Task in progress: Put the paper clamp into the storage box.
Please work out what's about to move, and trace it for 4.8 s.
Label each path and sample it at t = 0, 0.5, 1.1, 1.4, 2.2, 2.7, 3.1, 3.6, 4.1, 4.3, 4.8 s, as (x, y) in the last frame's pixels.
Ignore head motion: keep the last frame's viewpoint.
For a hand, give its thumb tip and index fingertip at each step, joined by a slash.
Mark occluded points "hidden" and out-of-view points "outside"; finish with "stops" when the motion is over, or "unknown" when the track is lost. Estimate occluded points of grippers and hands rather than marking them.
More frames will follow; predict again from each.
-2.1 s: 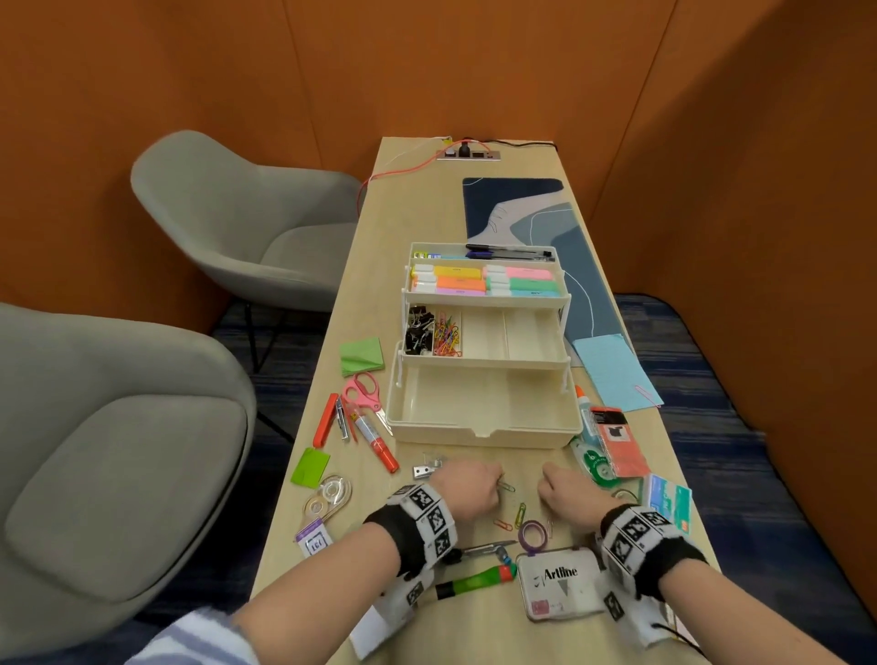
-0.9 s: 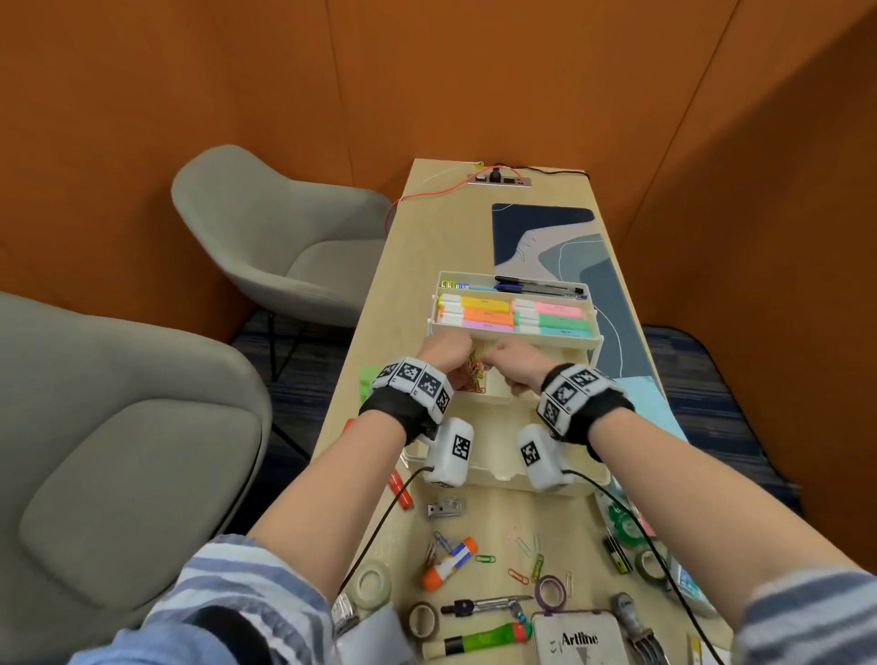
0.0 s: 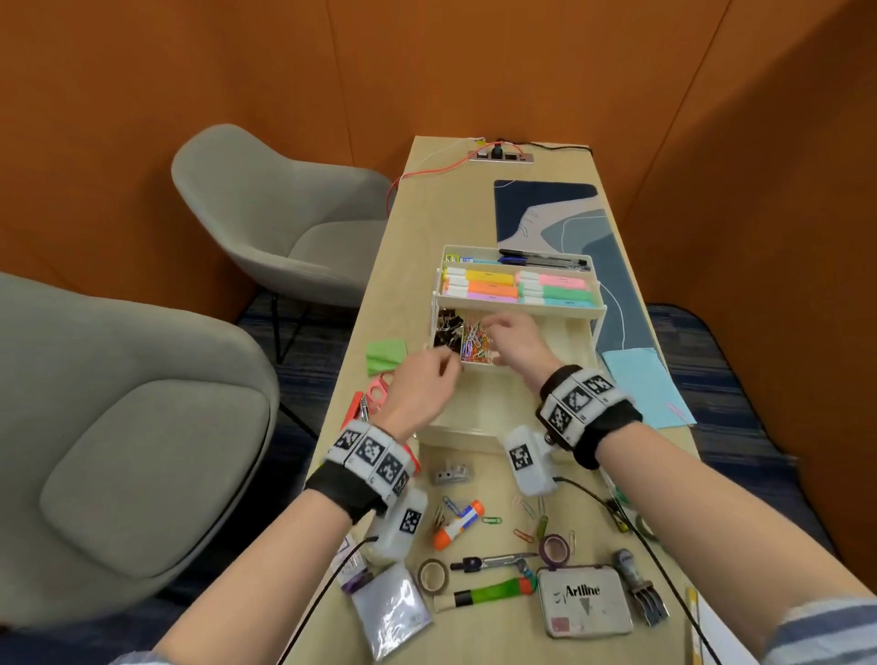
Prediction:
left hand: (458, 360)/(460, 381) (433, 524)/(460, 494) (455, 508)/(466, 499) (457, 498)/(467, 489) (491, 508)/(501, 508) (481, 514)/(495, 510) (484, 510)/(499, 505) (481, 340)/(485, 334) (449, 328)/(460, 324) (455, 366)/(461, 363) (517, 538)/(527, 525)
right hand: (491, 328)/(474, 322) (508, 547)/(512, 484) (510, 517)/(498, 509) (505, 517)/(494, 508) (541, 501)/(532, 490) (541, 490)/(533, 481) (553, 481)/(555, 485) (511, 351)/(516, 346) (494, 325)/(479, 315) (507, 357)/(495, 355) (578, 533)/(543, 488)

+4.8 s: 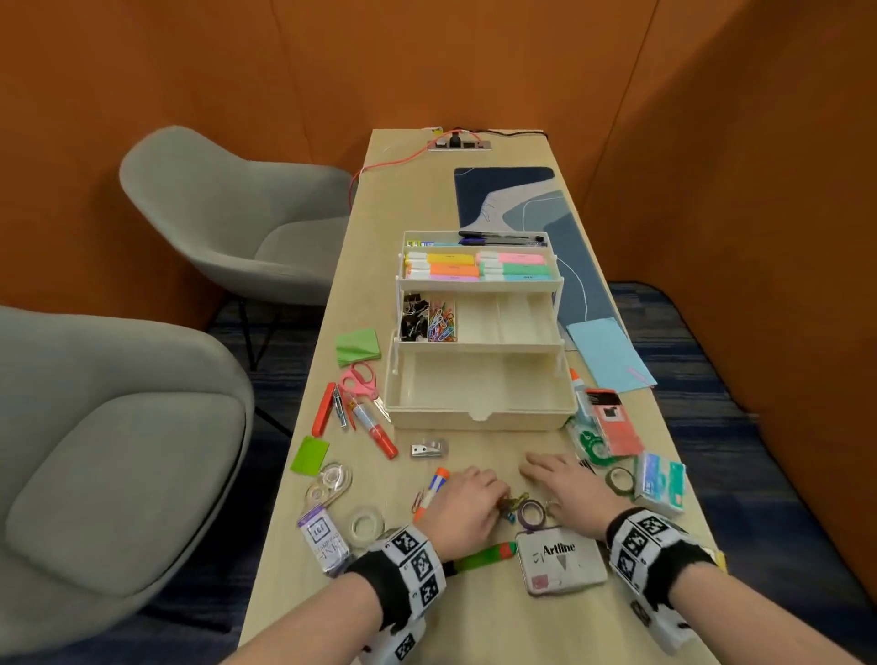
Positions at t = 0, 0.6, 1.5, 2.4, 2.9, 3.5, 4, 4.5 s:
left hand: (493, 505)/(502, 492) (472, 510)/(488, 493) (486, 473)/(500, 465) (418, 491)/(416, 484) (404, 470)/(404, 471) (407, 481)/(410, 476) (414, 457)/(421, 459) (442, 326)/(446, 324)
right hand: (551, 495)/(517, 457) (543, 485)/(529, 478) (541, 459)/(538, 458) (544, 474)/(538, 477) (547, 477)/(530, 468) (547, 476)/(526, 467) (542, 468)/(548, 468) (547, 459)/(542, 458)

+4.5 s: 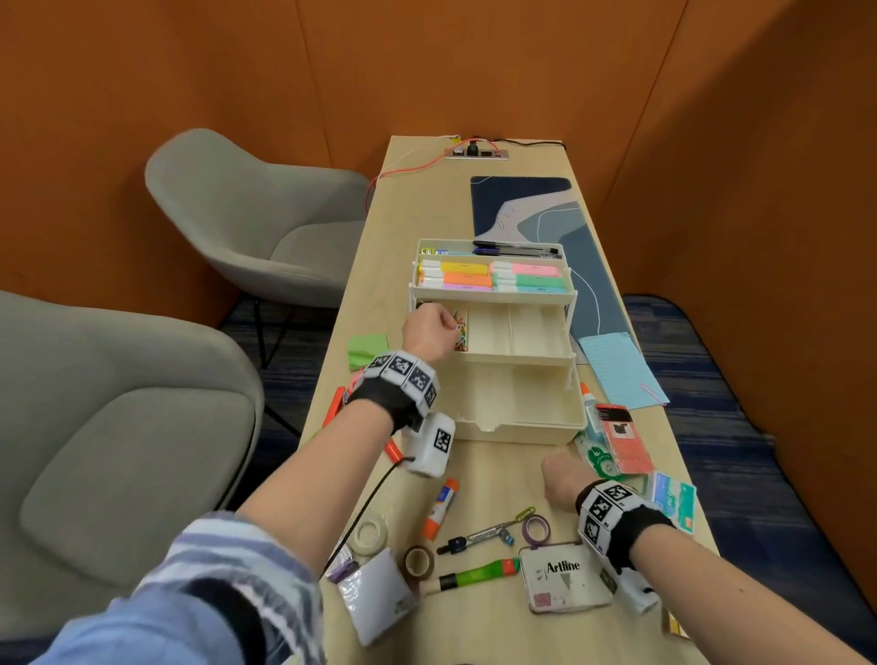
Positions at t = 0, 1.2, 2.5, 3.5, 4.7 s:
yellow-green paper clip: (525, 514) hidden (524, 480) hidden hidden
left hand: (453, 335)/(458, 333) (512, 512)/(541, 506) (517, 473)/(526, 468) (469, 364)/(472, 356) (423, 451)/(428, 450)
right hand: (554, 474)/(549, 472) (561, 504)/(542, 473) (554, 488)/(552, 487) (566, 483)/(562, 480) (476, 324)/(479, 340)

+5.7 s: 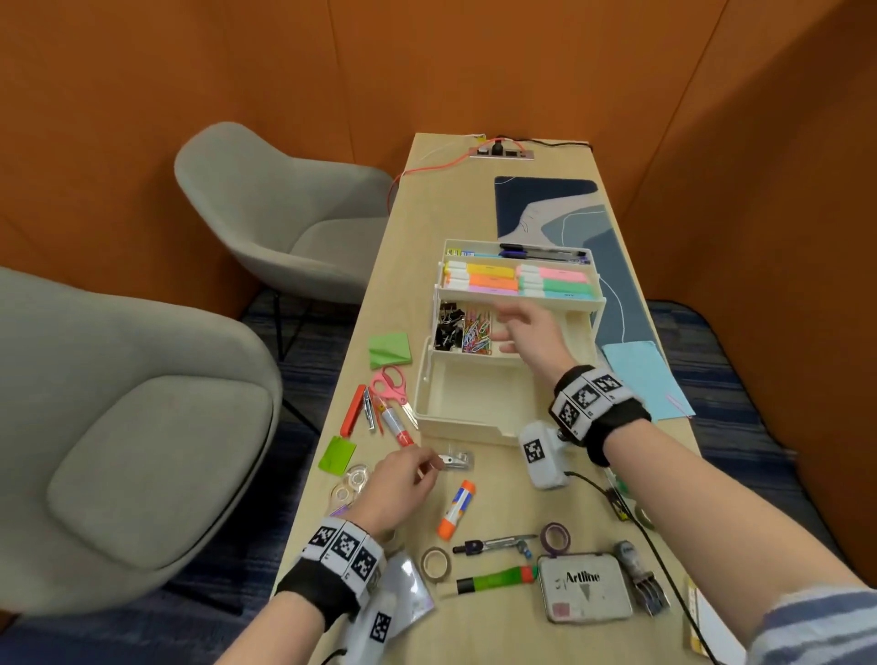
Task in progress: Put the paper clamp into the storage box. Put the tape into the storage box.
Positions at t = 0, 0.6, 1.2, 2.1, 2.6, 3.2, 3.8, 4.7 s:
purple tape roll: (555, 537) (556, 539) (602, 488) (562, 489) (560, 333) (575, 335) stops
brown tape roll: (434, 564) (434, 564) (434, 564) (444, 535) (449, 518) (546, 339) (548, 344) (552, 351)
dark green tape roll: (652, 511) (652, 511) hidden hidden hidden (572, 351) (574, 355) (579, 356)
left hand: (436, 466)/(445, 465) (471, 506)/(478, 508) (454, 503)/(459, 505) (445, 563)/(440, 556) (455, 525)/(448, 523) (542, 343)/(539, 337) (546, 343)/(556, 340) (455, 367)/(464, 363)
right hand: (515, 324)/(497, 307) (574, 541)/(566, 539) (613, 491)/(612, 486) (571, 492)/(574, 505) (559, 329)/(570, 345) (586, 328)/(586, 334) (576, 328)/(572, 332) (571, 412)/(556, 389)

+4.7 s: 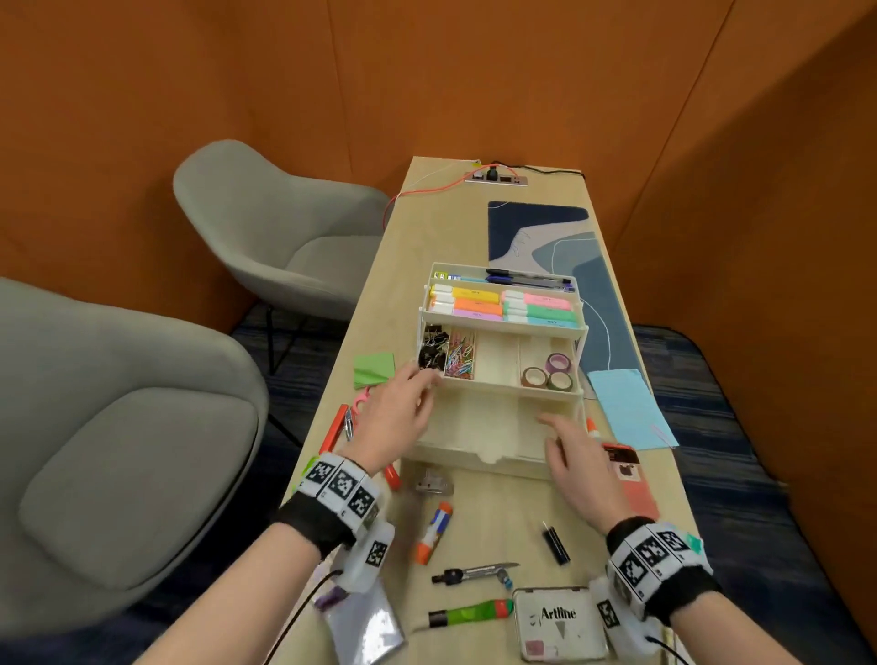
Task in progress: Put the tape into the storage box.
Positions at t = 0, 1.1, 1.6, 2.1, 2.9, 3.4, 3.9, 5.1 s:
translucent white tape roll: hidden (495, 380) (542, 354) (538, 353) stops
small clear-gray correction tape: (434, 484) (434, 484) (434, 484) (434, 484) (434, 484) (429, 496) (497, 511) (492, 344)
clear beige correction tape: (328, 507) (328, 507) (328, 507) (328, 507) (328, 507) (328, 507) (342, 502) (366, 479)
left hand: (433, 392)/(442, 388) (501, 416)/(499, 387) (530, 360)/(536, 356) (533, 366)/(542, 336) (335, 443)/(348, 437) (329, 443)/(344, 442) (352, 501)/(336, 481) (368, 482)/(363, 449)
right hand: (549, 440)/(535, 417) (520, 399)/(524, 376) (534, 416)/(534, 386) (533, 417)/(533, 387) (442, 536)/(419, 503) (433, 497)/(428, 479) (478, 510)/(487, 486) (488, 361)/(490, 345)

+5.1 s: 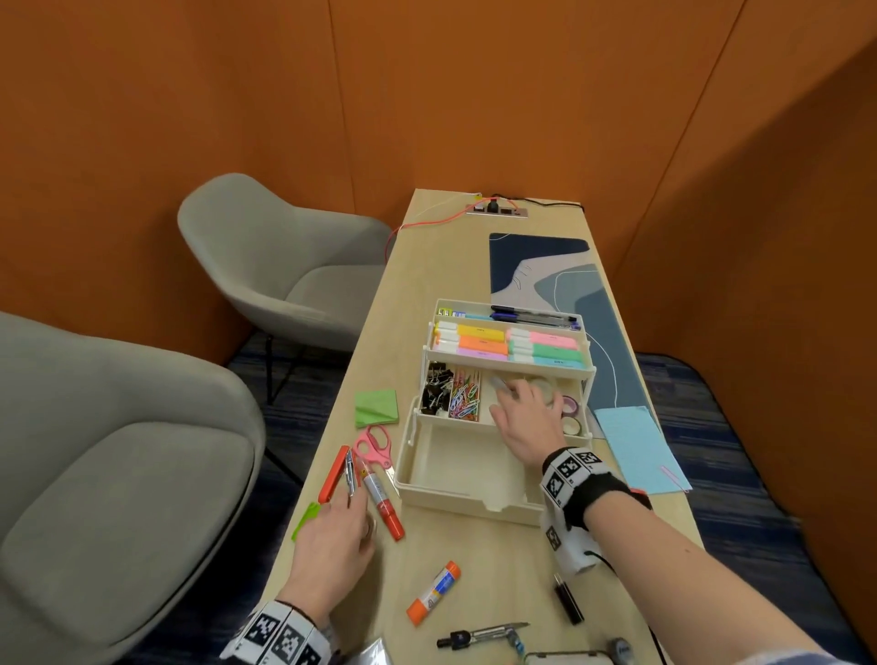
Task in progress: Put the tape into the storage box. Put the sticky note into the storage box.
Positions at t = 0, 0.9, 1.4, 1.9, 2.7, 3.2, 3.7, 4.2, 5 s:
clear beige correction tape: (369, 528) (506, 423) (516, 409) (511, 409) (502, 408) (502, 408) hidden hidden hidden
green correction tape: (618, 552) (618, 552) (618, 552) (618, 552) (588, 550) (549, 517) (492, 384) (499, 391) (505, 407)
left hand: (371, 532)/(366, 496) (512, 445)/(512, 398) (507, 418)/(531, 404) (508, 429)/(519, 418) (418, 514)/(430, 492) (462, 470)/(468, 440) (461, 448)/(459, 407) (414, 511)/(418, 482) (438, 583)/(444, 582)
right hand: (495, 402)/(497, 385) (589, 563)/(573, 547) (634, 620)/(615, 599) (622, 591)/(607, 568) (587, 550)/(593, 533) (539, 526)/(543, 526) (485, 387)/(497, 379) (491, 415)/(496, 387) (688, 611)/(681, 587)

